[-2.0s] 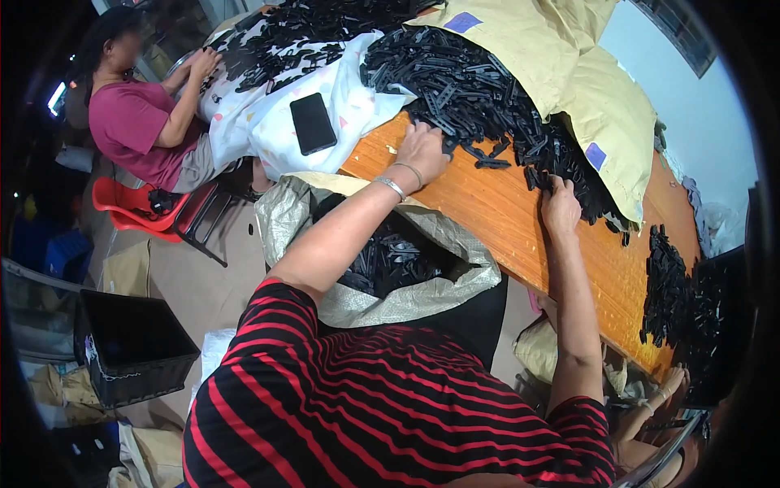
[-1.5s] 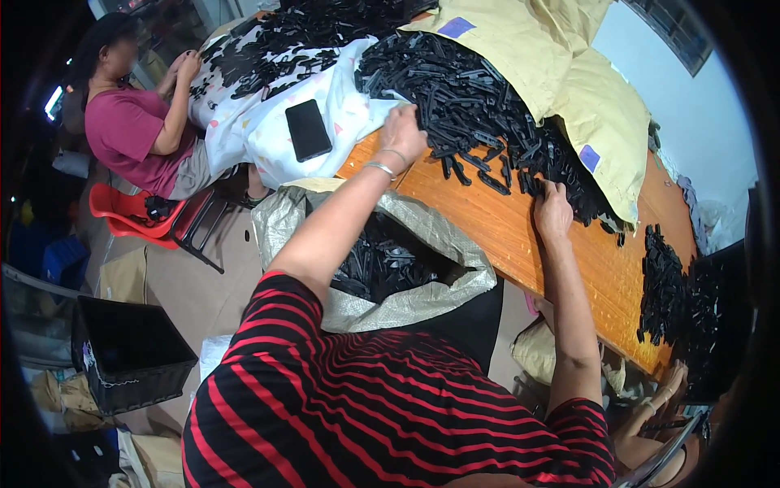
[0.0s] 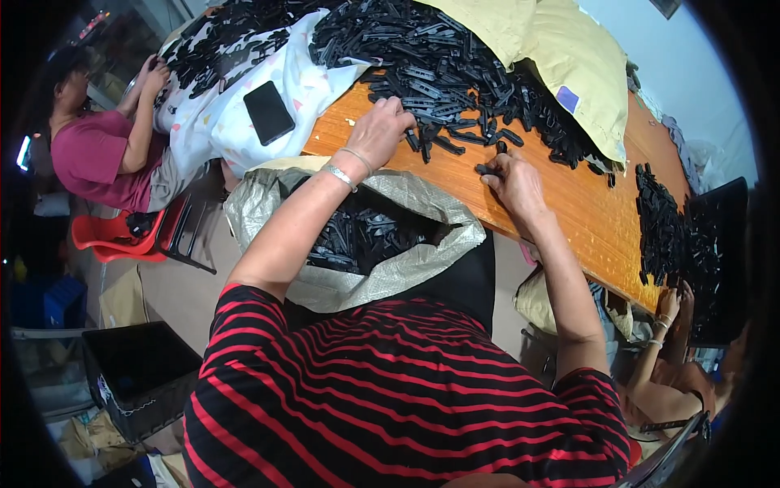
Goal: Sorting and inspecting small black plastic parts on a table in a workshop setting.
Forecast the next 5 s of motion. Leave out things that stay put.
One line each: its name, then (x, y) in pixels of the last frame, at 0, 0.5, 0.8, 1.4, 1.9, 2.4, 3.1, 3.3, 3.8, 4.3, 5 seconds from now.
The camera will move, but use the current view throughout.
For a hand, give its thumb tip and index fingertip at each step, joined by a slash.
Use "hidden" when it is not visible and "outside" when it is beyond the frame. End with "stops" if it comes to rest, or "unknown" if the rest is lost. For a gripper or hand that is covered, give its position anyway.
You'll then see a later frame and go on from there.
long black plastic strip: (411, 138) (401, 131) (401, 136) (405, 153) hidden hidden hidden hidden hidden hidden hidden
short black plastic clip: (487, 170) (439, 136) (424, 139) (425, 157) hidden hidden hidden hidden hidden hidden hidden
long black plastic strip: hidden hidden hidden hidden hidden (452, 147) (439, 142) (434, 145) (443, 134) (441, 130) (443, 141)
short black plastic clip: hidden hidden hidden hidden hidden (499, 145) (494, 174) (486, 168) (459, 142) stops
left hand: (402, 132)/(407, 126) (405, 140)/(405, 128) (413, 148)/(413, 130) (419, 164)/(420, 139) (369, 185)/(370, 181) (432, 139)/(434, 131) (428, 144)/(432, 128) (424, 137)/(428, 123) (447, 121)/(439, 128) (446, 144)/(453, 128) (463, 157)/(463, 134)
right hand: (486, 178)/(494, 165) (446, 143)/(448, 128) (429, 147)/(429, 131) (416, 172)/(435, 152) (460, 175)/(466, 169) (498, 150)/(504, 137) (498, 181)/(504, 171) (486, 174)/(496, 168) (457, 150)/(466, 141) (462, 152)/(466, 142) (460, 159)/(466, 144)

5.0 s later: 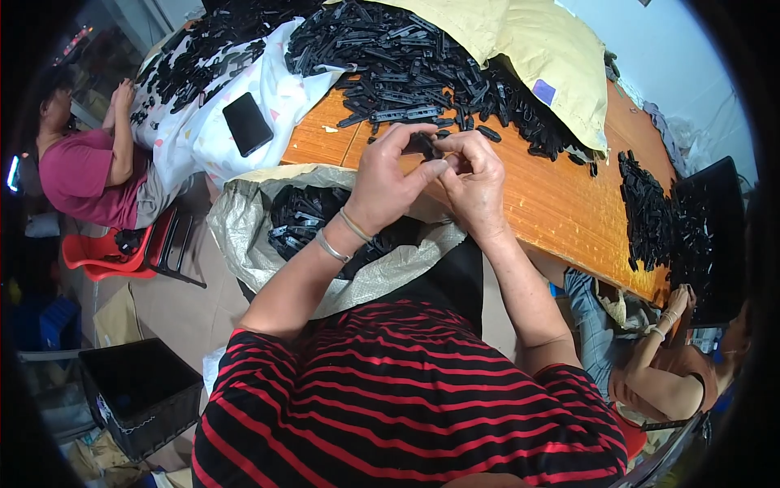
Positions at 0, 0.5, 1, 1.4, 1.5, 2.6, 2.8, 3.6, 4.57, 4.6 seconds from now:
long black plastic strip: (418, 143) (405, 159) hidden hidden hidden hidden hidden hidden hidden hidden
short black plastic clip: (431, 148) (414, 164) hidden hidden hidden hidden hidden hidden hidden hidden
long black plastic strip: hidden hidden (412, 148) (413, 152) (414, 153) (414, 132) (412, 134) (370, 181) hidden hidden
short black plastic clip: (489, 133) (489, 133) (488, 132) (486, 135) (482, 138) (431, 138) (428, 142) (379, 186) hidden hidden
short black plastic clip: hidden hidden hidden hidden hidden hidden hidden (468, 144) (473, 162) (471, 165)
left hand: (438, 157)/(436, 134) (421, 174)/(419, 161) (397, 152)/(394, 145) (403, 148)/(397, 147) (405, 147)/(397, 145) (423, 149)/(424, 130) (425, 153)/(425, 131) (383, 184)/(384, 183) (416, 150)/(411, 146) (417, 151)/(411, 147)
right hand: (436, 160)/(441, 143) (409, 179)/(422, 165) (484, 143)/(492, 140) (485, 138)/(491, 130) (486, 143)/(492, 135) (435, 152)/(437, 136) (434, 153)/(436, 138) (392, 198)/(404, 186) (468, 165)/(476, 163) (469, 168)/(477, 165)

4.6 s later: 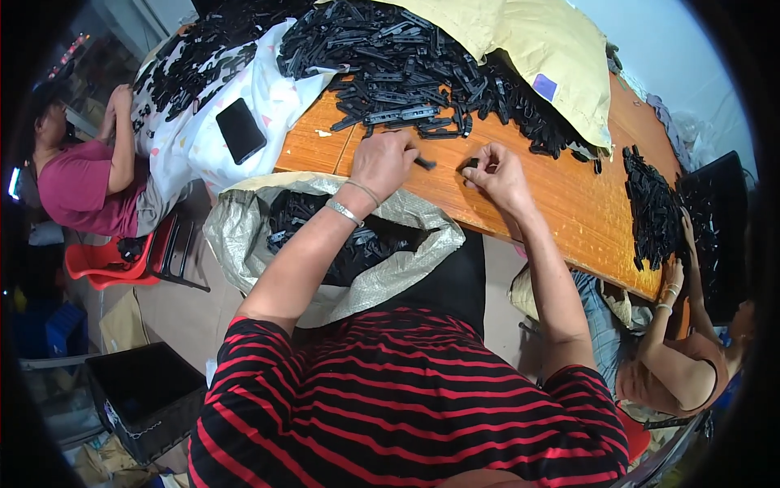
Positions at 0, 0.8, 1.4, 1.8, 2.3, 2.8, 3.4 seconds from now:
long black plastic strip: (423, 162) (425, 157) (416, 145) (418, 151) (412, 166) hidden hidden
short black plastic clip: (469, 166) (445, 168) (431, 152) (429, 158) (422, 173) hidden hidden
long black plastic strip: hidden (379, 138) (379, 138) (379, 138) (379, 138) (379, 138) (395, 145)
left hand: (414, 152)/(408, 148) (422, 169)/(409, 164) (426, 161)/(421, 141) (438, 168)/(432, 142) (435, 176)/(428, 163) (356, 203)/(355, 205) (389, 143)/(385, 137)
right hand: (468, 168)/(476, 165) (447, 177)/(450, 173) (434, 162)/(439, 152) (435, 170)/(442, 152) (414, 180)/(432, 165) (453, 147)/(455, 144) (471, 146)/(480, 134)

